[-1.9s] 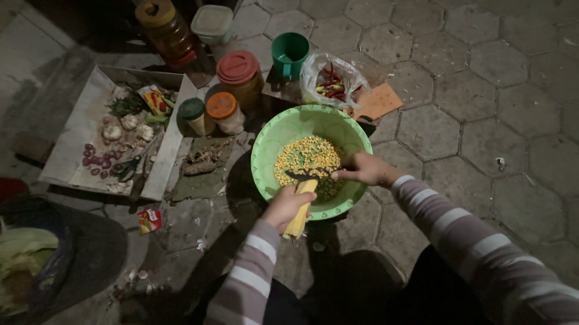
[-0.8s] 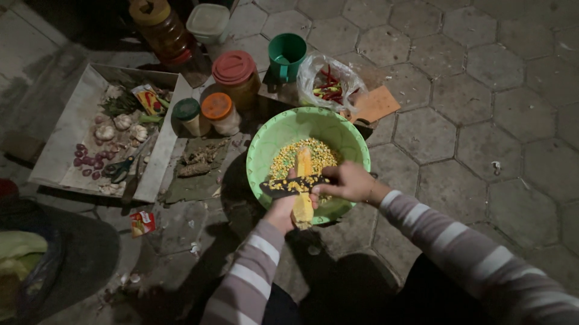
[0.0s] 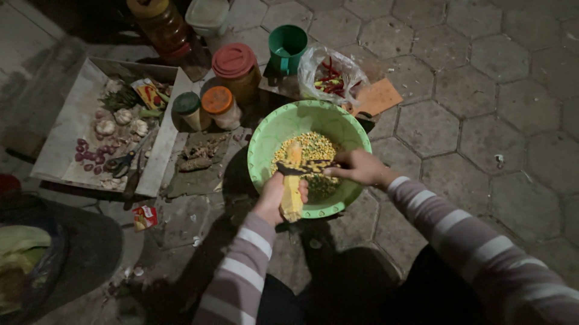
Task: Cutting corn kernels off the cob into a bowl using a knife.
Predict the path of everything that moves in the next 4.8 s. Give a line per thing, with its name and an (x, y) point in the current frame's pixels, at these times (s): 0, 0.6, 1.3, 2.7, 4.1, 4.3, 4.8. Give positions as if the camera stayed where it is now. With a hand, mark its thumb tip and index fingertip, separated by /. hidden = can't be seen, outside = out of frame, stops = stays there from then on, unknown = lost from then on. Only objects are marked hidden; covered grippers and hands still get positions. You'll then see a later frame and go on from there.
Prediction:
yellow corn cob: (292, 182) (305, 191) (301, 183) (300, 183) (304, 197) (306, 196) (304, 183)
dark-bladed knife: (313, 168) (299, 170) (309, 148) (312, 171) (322, 164) (311, 164) (321, 141)
left hand: (288, 169)/(303, 175) (296, 174)/(311, 182) (298, 162)/(311, 171) (300, 174)/(309, 177) (297, 176)/(313, 183) (300, 177)/(315, 183) (302, 165)/(316, 169)
right hand: (327, 174)/(338, 172) (315, 178)/(328, 176) (325, 155)/(336, 173) (329, 176)/(342, 175) (336, 170)/(347, 168) (327, 171)/(342, 170) (336, 148)/(350, 165)

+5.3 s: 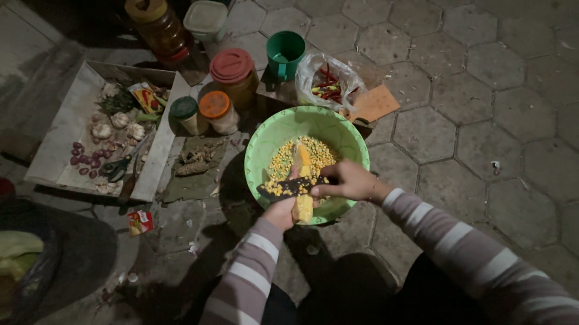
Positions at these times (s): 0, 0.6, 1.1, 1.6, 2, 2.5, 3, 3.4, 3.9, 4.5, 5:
yellow corn cob: (305, 182) (303, 188) (303, 191) (302, 196) (306, 198) (298, 203) (300, 190) (307, 192) (308, 195) (300, 202) (296, 198)
dark-bladed knife: (299, 186) (308, 175) (313, 170) (315, 170) (311, 174) (325, 166) (309, 164) (302, 180) (305, 177) (317, 167) (329, 152)
left hand: (294, 171)/(316, 177) (301, 181)/(309, 188) (296, 178)/(308, 186) (296, 179)/(311, 187) (303, 184)/(315, 193) (294, 182)/(309, 194) (295, 171)/(310, 179) (306, 179)/(318, 187) (302, 183)/(315, 192) (295, 181)/(305, 183) (297, 186)/(300, 183)
right hand: (315, 192)/(329, 190) (325, 180)/(344, 177) (329, 175)/(340, 171) (329, 175)/(340, 170) (324, 179)/(335, 179) (334, 173)/(337, 168) (323, 169)/(338, 182) (319, 187)/(328, 183) (322, 184)/(337, 177) (332, 174)/(349, 171) (341, 161)/(350, 161)

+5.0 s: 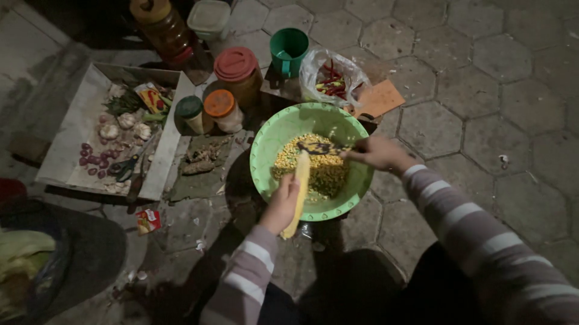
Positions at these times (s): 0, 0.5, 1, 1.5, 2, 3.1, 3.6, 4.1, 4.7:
yellow corn cob: (298, 194) (329, 180) (297, 166) (295, 162) (302, 164) (287, 155) (298, 153) (312, 154) (302, 151)
dark-bladed knife: (331, 149) (324, 151) (333, 159) (337, 155) (329, 159) (327, 158) (329, 150) (336, 140) (320, 159)
left hand: (298, 183)/(301, 180) (331, 187)/(322, 168) (304, 175)/(295, 158) (301, 168)/(286, 150) (303, 179)/(300, 154) (291, 164)/(279, 148) (306, 167)/(298, 143) (314, 172)/(305, 146) (302, 169)/(296, 145)
right hand: (342, 158)/(351, 158) (349, 169)/(347, 169) (355, 172)/(349, 167) (358, 168)/(358, 168) (350, 173)/(347, 167) (344, 172)/(342, 167) (348, 167)/(347, 166) (354, 162)/(351, 164) (344, 171)/(340, 176)

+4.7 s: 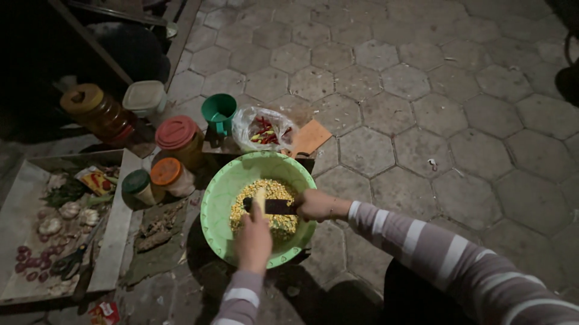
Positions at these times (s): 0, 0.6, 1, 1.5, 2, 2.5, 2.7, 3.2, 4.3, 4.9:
yellow corn cob: (259, 204) (236, 222) (254, 232) (255, 247) (252, 236) (255, 227) (255, 227) (249, 240) (255, 223) (249, 212)
dark-bladed knife: (278, 207) (276, 176) (261, 183) (247, 213) (249, 217) (259, 209) (262, 209) (274, 194) (267, 207) (254, 241)
left hand: (263, 221)/(253, 200) (237, 219)/(222, 204) (241, 214)/(255, 214) (246, 220)/(260, 228) (257, 226)/(251, 219) (266, 226)/(256, 222) (267, 227)/(256, 225) (256, 227)/(245, 222) (247, 216)/(262, 216) (240, 208)/(254, 204)
right hand: (302, 213)/(300, 218) (295, 194)/(299, 195) (274, 193)/(288, 199) (263, 219)/(281, 209) (265, 222)/(280, 212) (274, 214)/(285, 198) (278, 214)/(290, 199) (288, 197)/(301, 201) (284, 211)/(298, 209) (272, 243)/(282, 230)

